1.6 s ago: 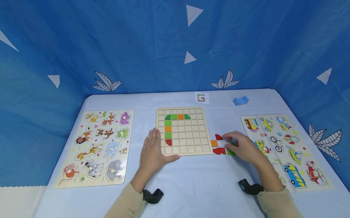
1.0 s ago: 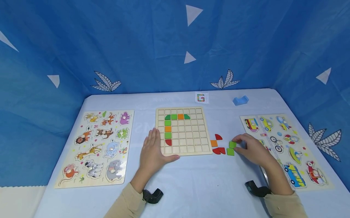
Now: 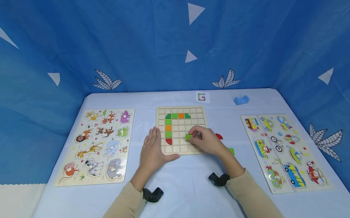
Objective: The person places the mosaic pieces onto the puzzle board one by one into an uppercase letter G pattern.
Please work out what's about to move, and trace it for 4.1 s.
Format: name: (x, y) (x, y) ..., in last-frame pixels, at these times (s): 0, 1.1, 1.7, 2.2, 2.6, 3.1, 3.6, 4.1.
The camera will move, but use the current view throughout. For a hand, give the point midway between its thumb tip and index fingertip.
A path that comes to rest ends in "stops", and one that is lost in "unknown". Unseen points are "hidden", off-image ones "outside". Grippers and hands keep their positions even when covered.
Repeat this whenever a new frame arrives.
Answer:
light green square tile: (189, 137) (176, 141) stops
orange square tile: (215, 143) (215, 143) (215, 143) (215, 143) (210, 137) (185, 140) stops
right hand: (189, 139) (176, 145) (207, 141) (215, 145) (209, 139) (184, 142) (182, 143) (186, 142)

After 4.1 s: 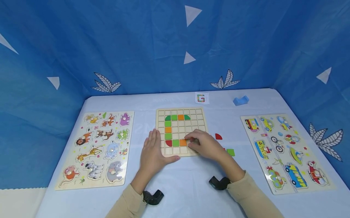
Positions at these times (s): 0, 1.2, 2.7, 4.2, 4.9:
red quarter-circle tile: (217, 152) (217, 152) (218, 151) (221, 149) (192, 140)
right hand: (186, 143) (220, 151) (216, 154) (219, 152) (190, 143)

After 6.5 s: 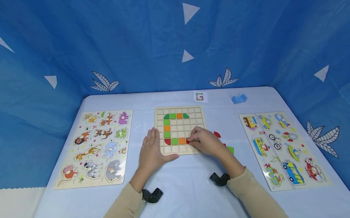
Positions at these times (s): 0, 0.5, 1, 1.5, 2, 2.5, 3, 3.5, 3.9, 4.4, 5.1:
light green square tile: (231, 150) (231, 149) (230, 149) (230, 143) (203, 133) (188, 133) stops
red quarter-circle tile: (217, 134) (217, 134) (217, 134) (217, 134) (217, 134) (217, 134) (217, 134) (217, 134) (217, 133) (203, 128) (187, 126)
right hand: (187, 144) (211, 144) (229, 152) (229, 146) (203, 135) (187, 135) (190, 135) (213, 134) (215, 136) (201, 130) (184, 128)

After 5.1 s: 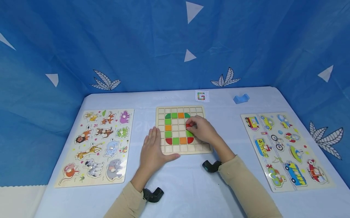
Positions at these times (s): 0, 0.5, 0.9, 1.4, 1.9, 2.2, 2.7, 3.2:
red quarter-circle tile: (224, 147) (224, 147) (224, 147) (224, 145) (222, 145) (219, 144) (198, 130) (185, 127)
right hand: (186, 127) (194, 127) (215, 138) (222, 148) (222, 148) (220, 146) (198, 132) (183, 129)

